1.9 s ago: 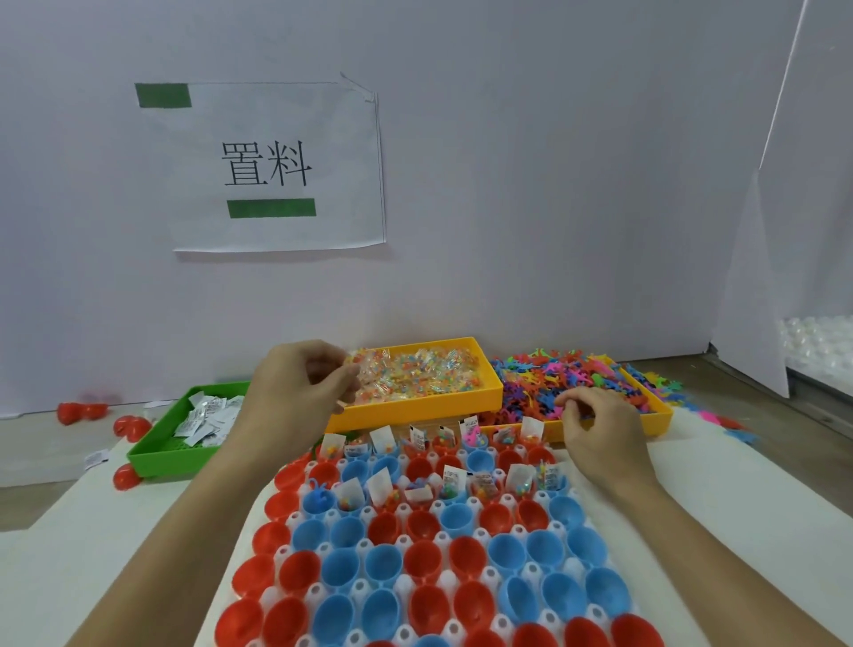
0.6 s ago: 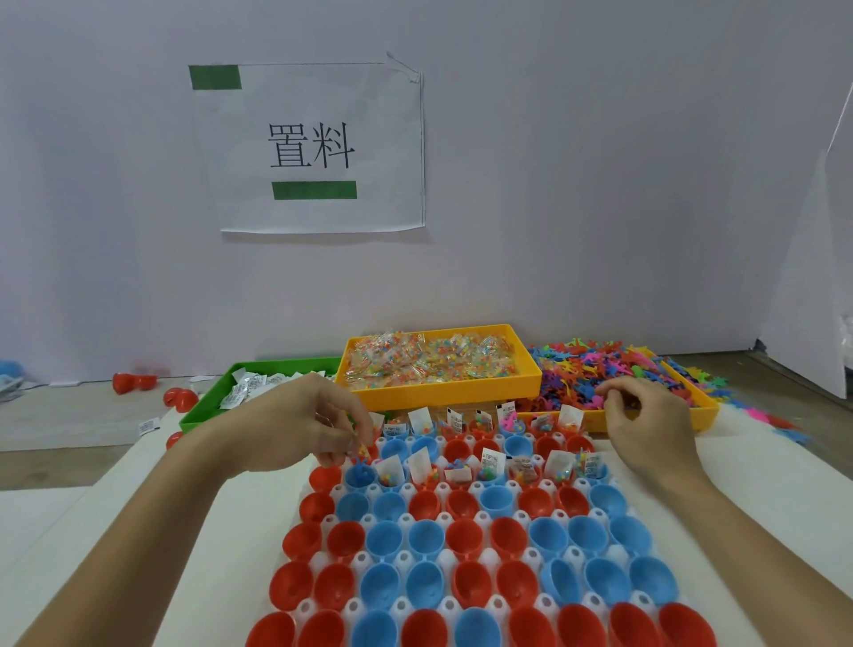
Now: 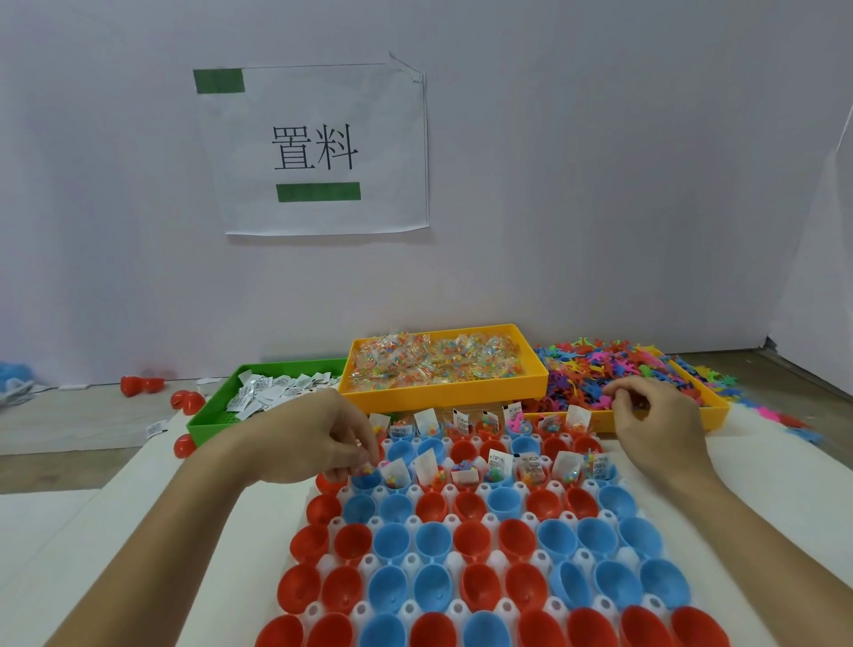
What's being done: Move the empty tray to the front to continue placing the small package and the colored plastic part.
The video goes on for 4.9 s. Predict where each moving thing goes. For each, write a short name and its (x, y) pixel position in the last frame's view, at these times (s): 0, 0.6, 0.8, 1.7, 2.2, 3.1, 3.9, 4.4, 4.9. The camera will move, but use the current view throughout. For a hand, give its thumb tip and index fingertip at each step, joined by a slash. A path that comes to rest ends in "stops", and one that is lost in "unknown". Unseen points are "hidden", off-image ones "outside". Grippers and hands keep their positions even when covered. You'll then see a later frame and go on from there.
left hand: (370, 450)/(381, 463) (376, 463)/(379, 464) (382, 467)/(383, 463) (369, 470)/(372, 470) (306, 385)/(314, 395) (321, 426)/(317, 428) (313, 434)/(312, 432) (293, 404)/(291, 384) (287, 431)/(297, 427)

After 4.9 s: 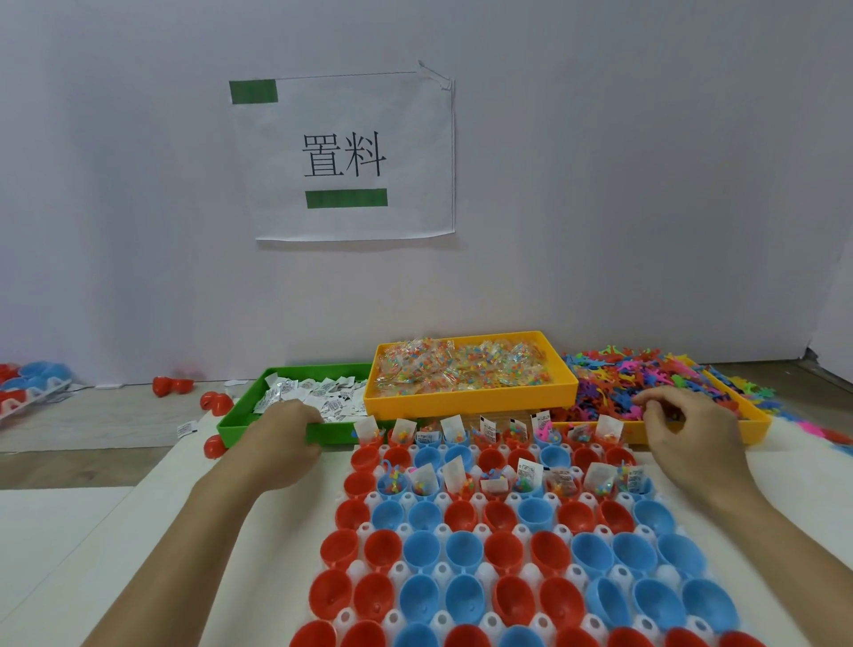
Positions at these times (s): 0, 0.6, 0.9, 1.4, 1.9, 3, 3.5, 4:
small white paper packet: hidden hidden hidden hidden hidden (386, 452) (391, 475) (392, 475)
left hand: (313, 434)/(322, 430) (322, 429)/(324, 423) (330, 432)/(339, 414) (318, 422)/(334, 402) (320, 425)/(338, 415) (399, 446)/(399, 446) (404, 468)/(403, 467) (399, 473)/(402, 467)

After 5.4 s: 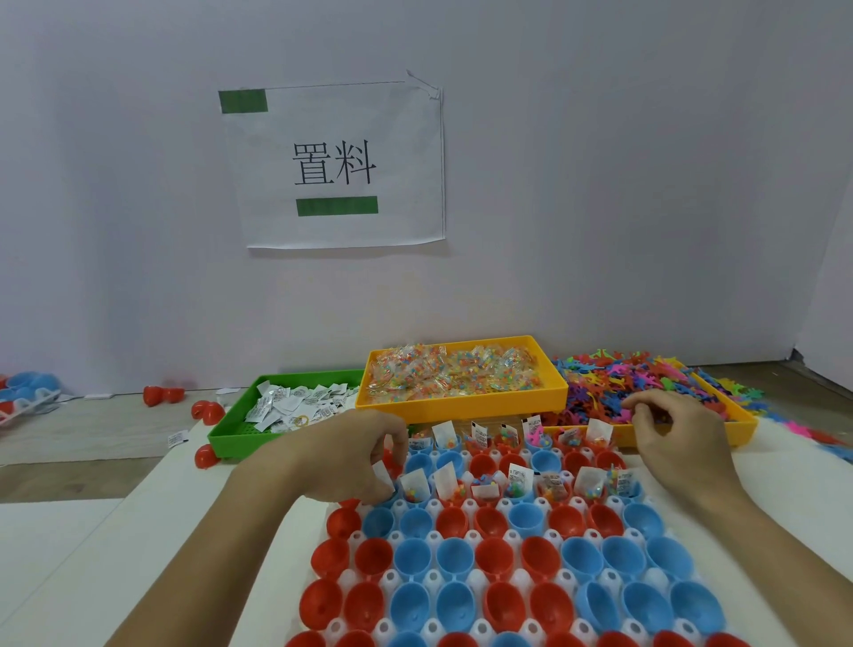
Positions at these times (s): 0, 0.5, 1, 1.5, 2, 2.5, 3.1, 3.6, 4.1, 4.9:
left hand: (395, 487)/(408, 460) (408, 482)/(413, 458) (402, 482)/(411, 460) (405, 476)/(413, 460) (408, 483)/(421, 457) (401, 468)/(415, 453) (411, 471)/(415, 451) (402, 394)/(403, 395) (412, 384)/(423, 375) (458, 397)/(470, 390)
right hand: (641, 406)/(626, 401) (641, 405)/(626, 402) (640, 405)/(625, 401) (641, 405)/(626, 401) (642, 405)/(625, 401) (641, 405)/(626, 401) (646, 406)/(631, 398) (638, 410)/(626, 405) (648, 403)/(646, 388) (621, 366)/(618, 357)

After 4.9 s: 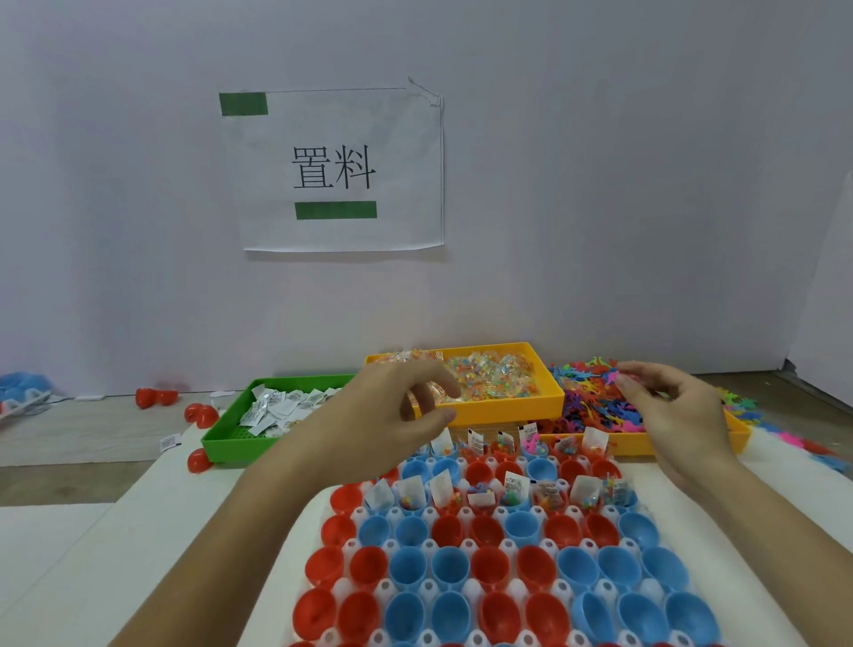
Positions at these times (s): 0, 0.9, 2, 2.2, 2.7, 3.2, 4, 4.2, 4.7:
small red plastic toy part: (617, 378) (491, 379) (341, 473) (347, 480) (345, 499) stops
small clear package with colorful contents: hidden hidden hidden hidden hidden hidden (455, 382) (444, 386) (362, 437)
left hand: (455, 405)/(468, 398) (479, 374)/(490, 389) (342, 460)/(339, 467) (350, 472)/(347, 476) (363, 450)/(355, 442) (392, 427)/(401, 401) (424, 387)/(432, 370) (458, 384)/(457, 369) (364, 433)/(378, 437)
right hand: (618, 375)/(615, 366) (495, 369)/(492, 365) (525, 337)/(509, 335) (528, 340)/(509, 339) (552, 357)/(528, 356) (508, 371)/(490, 380) (466, 380)/(461, 366) (446, 391)/(433, 371) (585, 362)/(568, 353)

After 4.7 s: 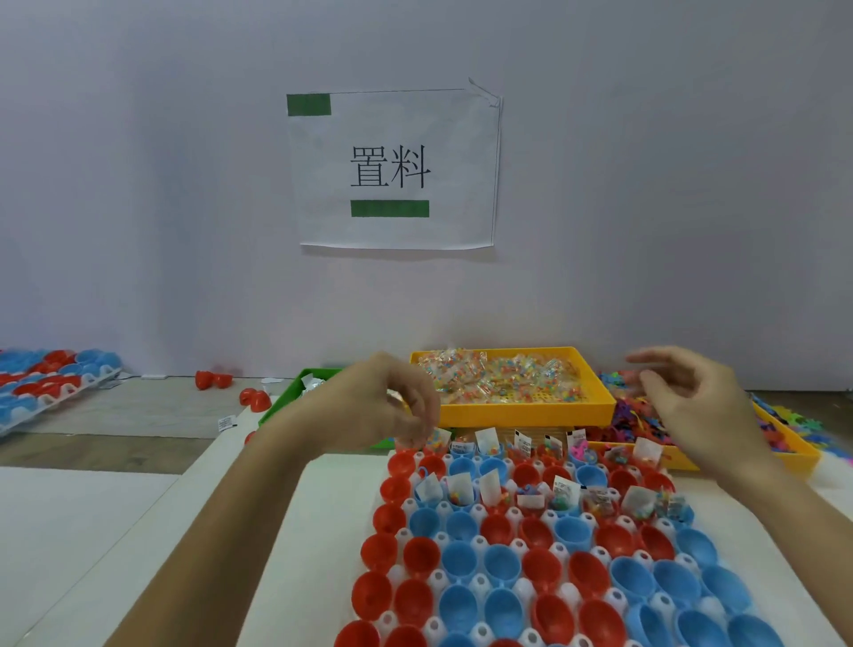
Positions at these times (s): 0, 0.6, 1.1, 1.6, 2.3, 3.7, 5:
small clear package with colorful contents: (416, 431) (391, 485) stops
small white paper packet: hidden hidden hidden hidden hidden (349, 396) (405, 480)
left hand: (418, 427)/(434, 432) (399, 467)/(406, 470) (400, 472)/(407, 471) (395, 400)/(395, 407) (382, 412)/(364, 452) (376, 403)/(375, 373) (413, 463)/(414, 467)
right hand: (641, 371)/(624, 361) (709, 419)/(685, 406) (706, 419)/(685, 405) (719, 428)/(691, 406) (717, 427)/(688, 410) (717, 425)/(689, 407) (713, 425)/(697, 404)

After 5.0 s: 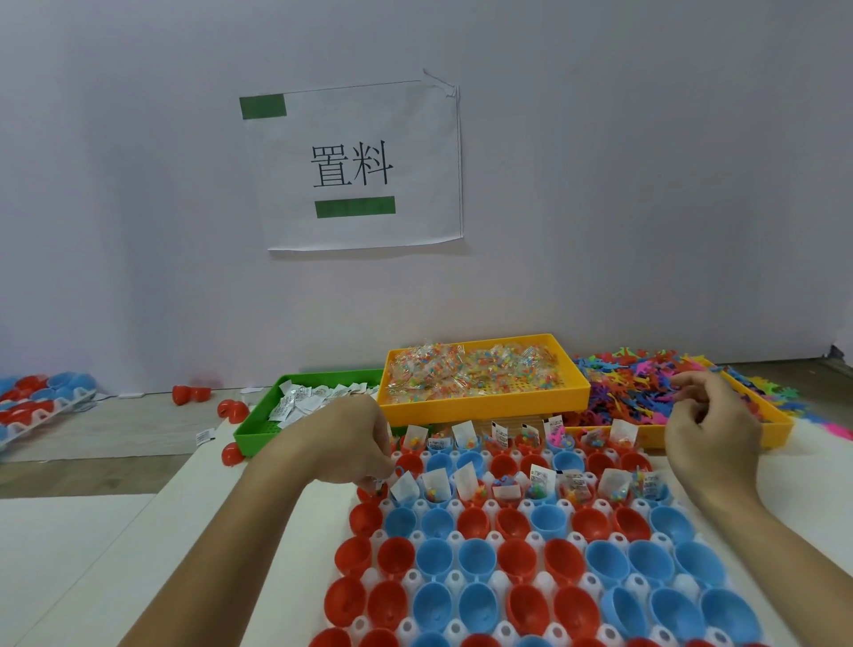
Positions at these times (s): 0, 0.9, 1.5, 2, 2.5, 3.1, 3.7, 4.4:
left hand: (389, 463)/(389, 467) (387, 480)/(378, 469) (383, 490)/(379, 454) (393, 451)/(383, 435) (427, 420)/(421, 412) (457, 396)/(460, 403) (362, 405)/(368, 410) (301, 474)/(327, 477)
right hand: (687, 401)/(672, 381) (687, 400)/(671, 381) (670, 403)/(644, 399) (668, 411)/(649, 404) (662, 396)/(663, 381) (660, 391)/(659, 380) (678, 434)/(679, 431) (660, 524)/(673, 533)

